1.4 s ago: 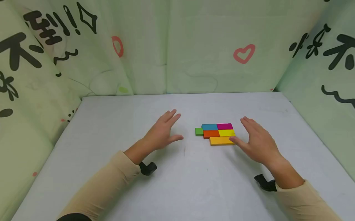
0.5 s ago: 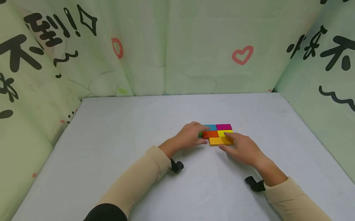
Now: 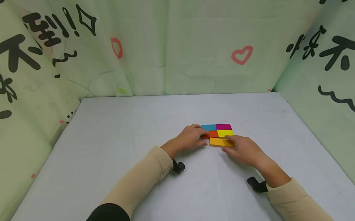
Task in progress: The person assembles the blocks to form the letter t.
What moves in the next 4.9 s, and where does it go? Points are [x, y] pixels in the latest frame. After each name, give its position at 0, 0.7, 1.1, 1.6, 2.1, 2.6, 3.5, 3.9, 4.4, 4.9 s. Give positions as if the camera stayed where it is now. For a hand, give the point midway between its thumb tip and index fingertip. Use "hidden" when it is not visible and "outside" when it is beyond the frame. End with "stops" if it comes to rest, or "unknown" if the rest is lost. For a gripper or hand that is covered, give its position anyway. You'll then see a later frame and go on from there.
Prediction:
long amber block: [222, 142] [224, 148] [226, 152] [226, 155] [225, 156] [225, 156] [223, 163] [222, 165] stops
red-orange block: [211, 134] [211, 135] [211, 136] [212, 136] [212, 138] [211, 139] [208, 144] stops
left hand: [212, 139] [213, 137] [214, 136] [214, 136] [214, 137] [213, 138] [210, 143] stops
right hand: [227, 143] [230, 149] [231, 153] [230, 152] [227, 154] [227, 154] [224, 162] [222, 163] stops

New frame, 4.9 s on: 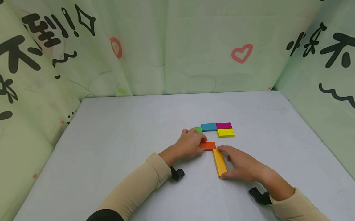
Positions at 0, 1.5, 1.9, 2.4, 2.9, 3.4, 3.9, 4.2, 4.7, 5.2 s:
bright yellow block: [226, 133] [226, 133] [226, 133] [226, 133] [227, 133] [227, 136] [226, 142] [225, 144] stops
left hand: [210, 145] [215, 155] [217, 153] stops
right hand: [221, 161] [233, 138] [234, 137] [235, 140] [232, 134] [231, 136] [230, 140] [229, 142] [228, 144] unknown

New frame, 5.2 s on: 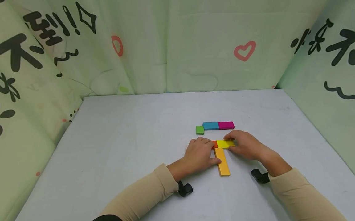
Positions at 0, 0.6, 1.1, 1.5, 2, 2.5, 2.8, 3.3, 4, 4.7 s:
left hand: [221, 153] [221, 153] [221, 153] [219, 148] [214, 129] [213, 126] [211, 126] [211, 123] [217, 126] [218, 129]

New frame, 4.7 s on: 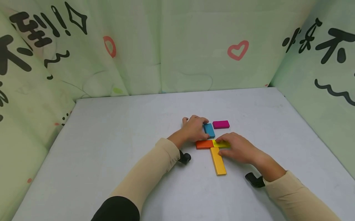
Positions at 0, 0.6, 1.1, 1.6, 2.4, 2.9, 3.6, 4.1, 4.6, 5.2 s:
left hand: [213, 129] [214, 129] [215, 130] [215, 131] [211, 128] [204, 125] [195, 124] [194, 125] [193, 127] [194, 129]

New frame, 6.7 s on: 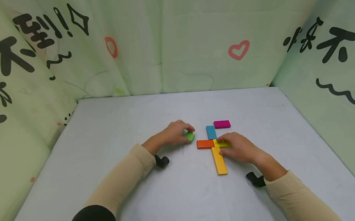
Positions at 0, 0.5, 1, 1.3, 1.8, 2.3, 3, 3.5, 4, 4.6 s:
small green square block: [190, 136] [197, 146] [207, 160] [214, 169] [223, 180] [225, 183] [226, 183] [227, 182] stops
left hand: [197, 136] [204, 146] [212, 158] [218, 167] [227, 178] [229, 181] [230, 180] [230, 179] stops

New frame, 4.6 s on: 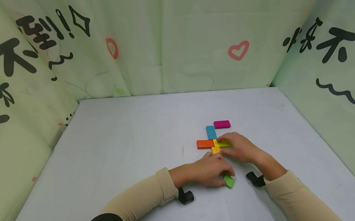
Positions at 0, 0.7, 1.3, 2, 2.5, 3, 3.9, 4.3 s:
left hand: [232, 179] [233, 179] [220, 161] [217, 145] stops
right hand: [223, 145] [223, 146] [223, 145] [222, 146] [223, 143] [227, 127] [223, 125] [228, 125]

